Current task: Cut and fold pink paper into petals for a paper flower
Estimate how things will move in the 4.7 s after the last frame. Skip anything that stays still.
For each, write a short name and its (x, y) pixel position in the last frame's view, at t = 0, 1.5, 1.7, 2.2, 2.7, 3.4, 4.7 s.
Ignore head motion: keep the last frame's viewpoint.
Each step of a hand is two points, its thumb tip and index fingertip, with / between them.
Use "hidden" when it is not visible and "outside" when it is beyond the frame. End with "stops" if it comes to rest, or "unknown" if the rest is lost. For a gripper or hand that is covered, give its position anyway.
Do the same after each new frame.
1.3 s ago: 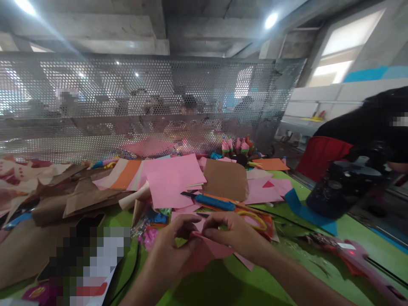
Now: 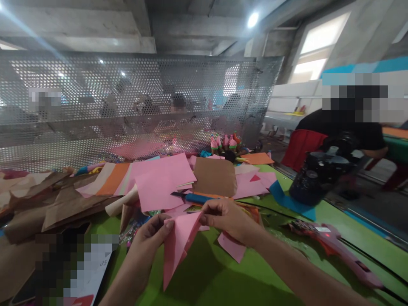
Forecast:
folded pink paper: (179, 241) (185, 231) (185, 232) (184, 229) (186, 233) (177, 230) (174, 228)
left hand: (174, 221)/(171, 225) (179, 222)/(176, 225) (179, 223)/(177, 225) (182, 222)/(185, 221) (184, 226)/(184, 233) (168, 217)/(169, 213) (175, 216)/(175, 213)
right hand: (197, 217)/(201, 223) (193, 216)/(198, 204) (193, 216)/(198, 215) (195, 211)/(199, 212) (192, 224)/(191, 215) (188, 235)/(184, 215) (199, 215)/(194, 212)

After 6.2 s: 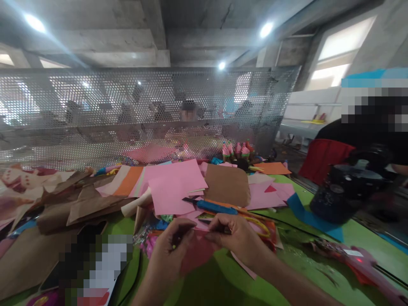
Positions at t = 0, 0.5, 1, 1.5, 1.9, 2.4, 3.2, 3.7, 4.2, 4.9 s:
folded pink paper: (197, 250) (200, 260) (199, 262) (202, 242) (201, 236) (196, 237) (194, 237) (195, 245) (201, 238) (202, 241)
left hand: (193, 230)/(196, 226) (192, 236)/(195, 231) (192, 232)/(193, 238) (198, 234)/(199, 243) (198, 234)/(197, 242) (196, 230)/(197, 230) (190, 226)/(191, 232) (193, 228)/(196, 235) (201, 236)/(198, 244) (195, 230)/(194, 228)
right hand: (204, 235)/(208, 238) (206, 240)/(210, 242) (203, 240)/(209, 244) (207, 231)/(212, 234) (206, 228)/(209, 230) (206, 234)/(211, 231) (207, 229)/(210, 232) (205, 234)/(207, 236) (205, 232)/(209, 233) (207, 226)/(212, 225)

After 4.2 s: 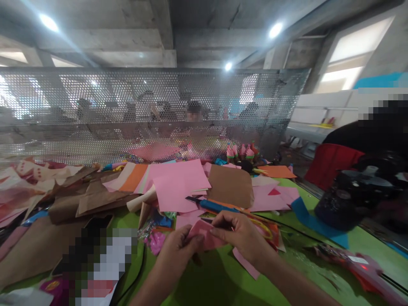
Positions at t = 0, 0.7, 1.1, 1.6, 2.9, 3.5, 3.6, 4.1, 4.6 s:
folded pink paper: (205, 235) (205, 238) (205, 246) (207, 257) (210, 256) (201, 240) (204, 232) (206, 220) (205, 221)
left hand: (204, 233)/(201, 241) (198, 228)/(197, 226) (201, 233)/(204, 234) (202, 239)/(206, 245) (202, 251)/(203, 259) (202, 234)/(201, 241) (207, 238)/(202, 240) (203, 233)/(198, 236) (187, 218)/(187, 225)
right hand: (208, 230)/(212, 231) (211, 224)/(215, 224) (209, 226)/(210, 230) (205, 232)/(211, 233) (212, 218)/(209, 224) (206, 232)/(213, 237) (208, 228)/(215, 234) (210, 224)/(212, 223) (207, 232)/(206, 225)

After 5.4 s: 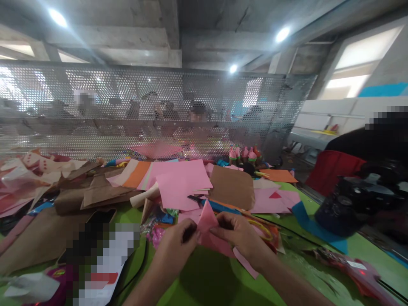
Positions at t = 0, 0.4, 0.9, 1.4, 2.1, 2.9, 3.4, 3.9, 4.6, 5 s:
folded pink paper: (210, 231) (211, 229) (219, 221) (205, 237) (207, 247) (206, 256) (201, 240) (201, 239) (205, 232) (211, 233)
left hand: (197, 233)/(196, 241) (198, 223)/(198, 227) (202, 226)/(204, 217) (196, 228)/(203, 226) (200, 233)/(207, 232) (201, 234)/(205, 242) (193, 224)/(196, 228) (194, 224)/(198, 226) (201, 232)/(201, 237) (201, 237)/(201, 247)
right hand: (209, 228)/(212, 226) (211, 228)/(209, 219) (214, 223)/(215, 221) (215, 222)/(214, 215) (213, 225)/(212, 221) (209, 229)/(211, 234) (218, 214)/(220, 221) (217, 216)/(219, 222) (215, 217)/(217, 220) (212, 223)/(214, 225)

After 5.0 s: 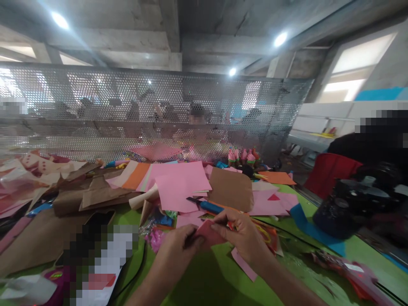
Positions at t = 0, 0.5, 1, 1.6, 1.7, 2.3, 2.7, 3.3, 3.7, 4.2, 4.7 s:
folded pink paper: (209, 235) (211, 237) (210, 234) (210, 238) (211, 238) (203, 231) (196, 226) (195, 237) (196, 235) (197, 226) (201, 233)
left hand: (200, 239)/(200, 248) (199, 233)/(199, 244) (196, 225)/(195, 238) (195, 231)/(199, 239) (196, 231)/(198, 236) (194, 219)/(202, 221) (196, 225)/(197, 222) (198, 226)/(197, 222) (190, 220)/(203, 227) (201, 226)/(196, 229) (206, 231)/(202, 230)
right hand: (211, 224)/(212, 226) (213, 221)/(213, 223) (214, 219)/(214, 221) (211, 226)/(212, 225) (212, 224)/(212, 225) (222, 232)/(218, 232) (215, 220)/(211, 220) (213, 229)/(211, 225) (215, 228)/(210, 226) (215, 223)/(207, 216) (213, 222)/(218, 237)

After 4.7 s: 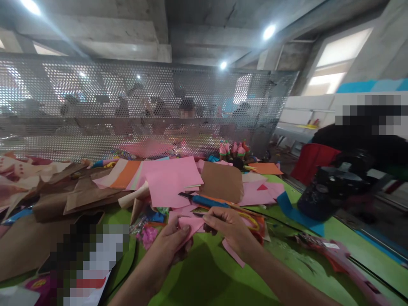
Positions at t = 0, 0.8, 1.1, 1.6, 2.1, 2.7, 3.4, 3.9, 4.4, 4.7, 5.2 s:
folded pink paper: (191, 226) (190, 226) (190, 226) (189, 210) (194, 229) (193, 215) (201, 214) (203, 226) (189, 214) (186, 213) (179, 207)
red and yellow handled scissors: (249, 222) (249, 222) (249, 222) (249, 222) (249, 222) (249, 222) (249, 222) (249, 222) (232, 227) (237, 223) hidden
left hand: (196, 224)/(193, 223) (189, 223)/(191, 214) (186, 220)/(190, 214) (189, 216)/(194, 216) (187, 239)/(186, 245) (180, 224)/(187, 217) (191, 223)/(195, 229) (195, 229)/(195, 241) (187, 215)/(185, 230) (183, 213)/(184, 224) (174, 208)/(175, 223)
right hand: (203, 215)/(208, 229) (200, 223)/(200, 222) (200, 227)/(197, 226) (201, 218)/(203, 220) (197, 222)/(200, 218) (206, 208)/(205, 215) (201, 218)/(201, 216) (199, 219)/(200, 225) (244, 235)/(233, 225) (242, 227)/(232, 212) unknown

